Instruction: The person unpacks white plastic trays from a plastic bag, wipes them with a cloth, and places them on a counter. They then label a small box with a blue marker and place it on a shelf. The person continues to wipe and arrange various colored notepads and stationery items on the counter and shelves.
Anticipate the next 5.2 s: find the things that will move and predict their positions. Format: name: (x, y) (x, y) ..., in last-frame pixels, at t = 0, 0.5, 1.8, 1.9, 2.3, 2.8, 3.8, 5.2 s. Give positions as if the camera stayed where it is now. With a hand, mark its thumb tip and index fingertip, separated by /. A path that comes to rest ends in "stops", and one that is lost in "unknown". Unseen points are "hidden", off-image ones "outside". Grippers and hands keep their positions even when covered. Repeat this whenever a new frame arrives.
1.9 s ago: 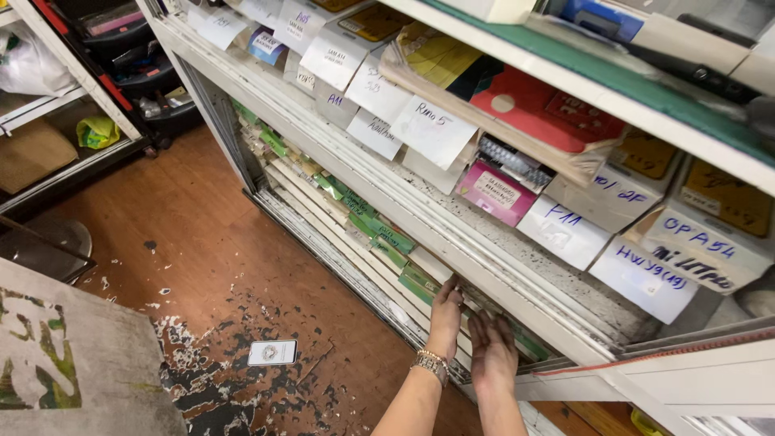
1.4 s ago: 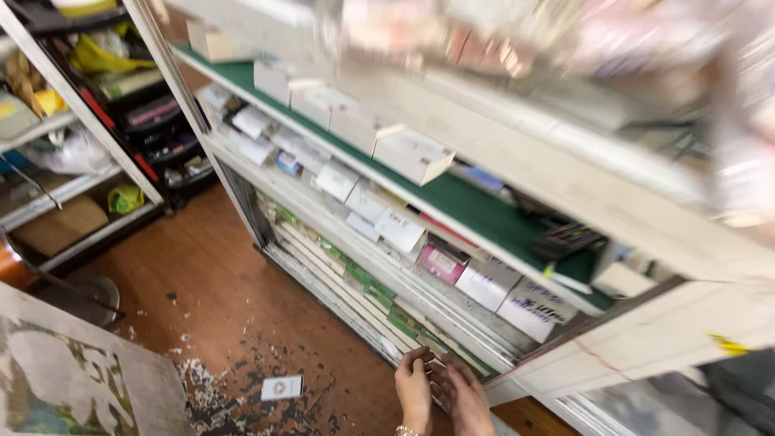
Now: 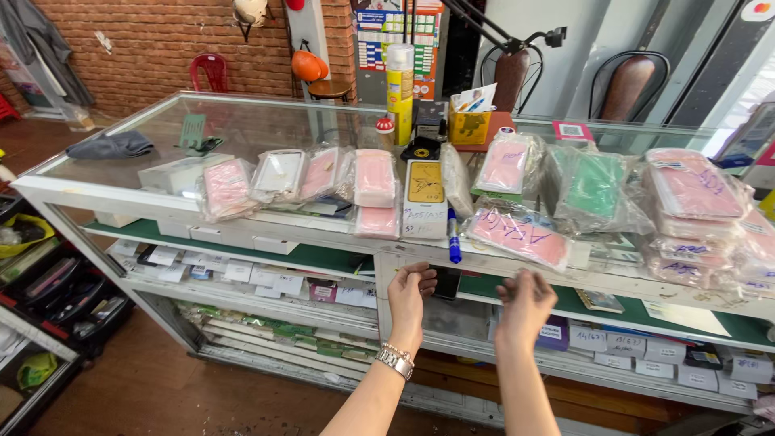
bagged pink pack marked A54: (517, 236) (531, 239) (454, 363) (441, 362) (434, 365) (441, 363) (427, 370) (439, 344)
left hand: (417, 272)/(428, 267) (502, 263)/(504, 258) (443, 304)/(447, 291) (427, 299)/(436, 286) (421, 308)/(431, 310) (434, 319)/(442, 312) (416, 308)/(429, 315) (432, 305)/(435, 296)
right hand: (525, 272)/(533, 274) (592, 263)/(599, 267) (468, 289)/(454, 286) (452, 312)/(440, 303) (449, 311)/(444, 297) (450, 317)/(448, 297) (452, 321)/(445, 314) (453, 303)/(446, 294)

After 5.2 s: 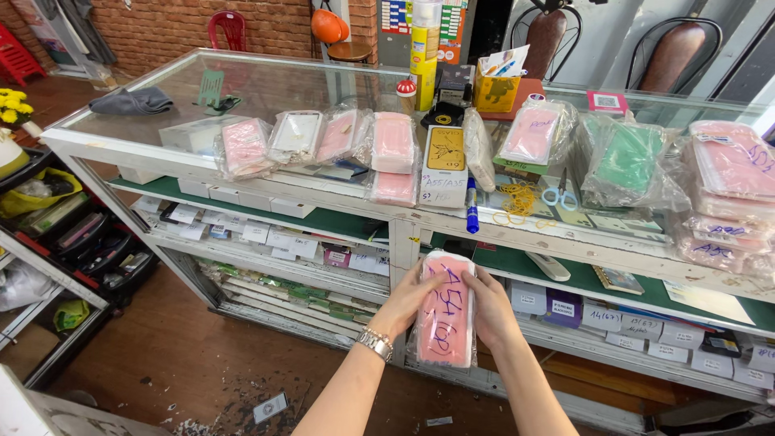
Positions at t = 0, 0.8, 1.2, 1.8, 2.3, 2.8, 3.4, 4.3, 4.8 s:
bagged pink pack marked A54: (447, 312) (443, 314) (433, 321) (412, 309) (433, 302) (462, 297) (553, 286) outside outside
yellow rubber band: hidden (503, 243) (472, 279) (424, 298) (468, 283) hidden hidden hidden hidden
left hand: (443, 274)/(446, 265) (444, 282)/(451, 273) (432, 286)/(439, 271) (428, 283)/(428, 270) (438, 290)/(441, 278) (456, 312)/(451, 292) (545, 247)/(538, 241) outside (622, 224)/(624, 236)
right hand: (464, 274)/(458, 265) (509, 245)/(508, 244) (494, 268)/(486, 274) (430, 312)/(430, 303) (497, 271)/(488, 264) (448, 299)/(455, 291) (578, 318)/(573, 295) outside (697, 247)/(684, 247)

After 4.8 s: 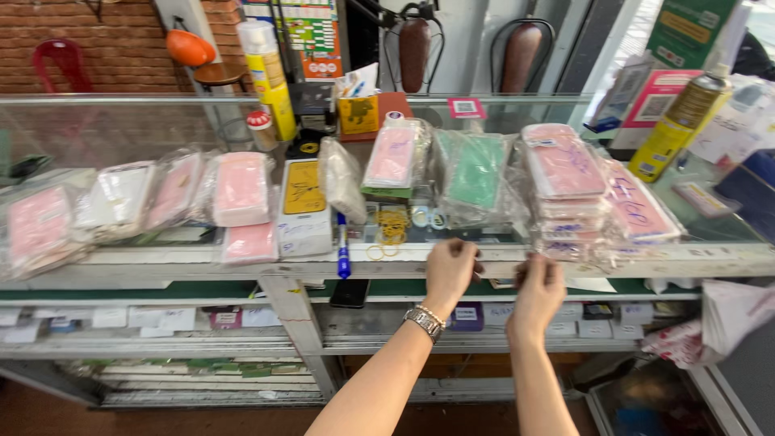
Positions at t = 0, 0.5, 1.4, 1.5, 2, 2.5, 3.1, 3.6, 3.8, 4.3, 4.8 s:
stack of white trays with pink faces: (394, 154) (405, 160) (327, 259) (303, 290) outside outside outside outside outside outside outside
clear plastic bag marked Reno: (401, 154) (413, 159) (343, 256) (321, 287) outside outside outside outside outside outside hidden
left hand: (473, 246)/(479, 256) (383, 219)/(375, 206) (316, 283)/(318, 259) (288, 315)/(293, 289) outside outside outside unknown
right hand: (538, 256)/(529, 257) (425, 180)/(443, 180) (415, 223)/(380, 230) (380, 224)/(343, 248) (135, 362)/(121, 383) outside outside outside outside outside outside

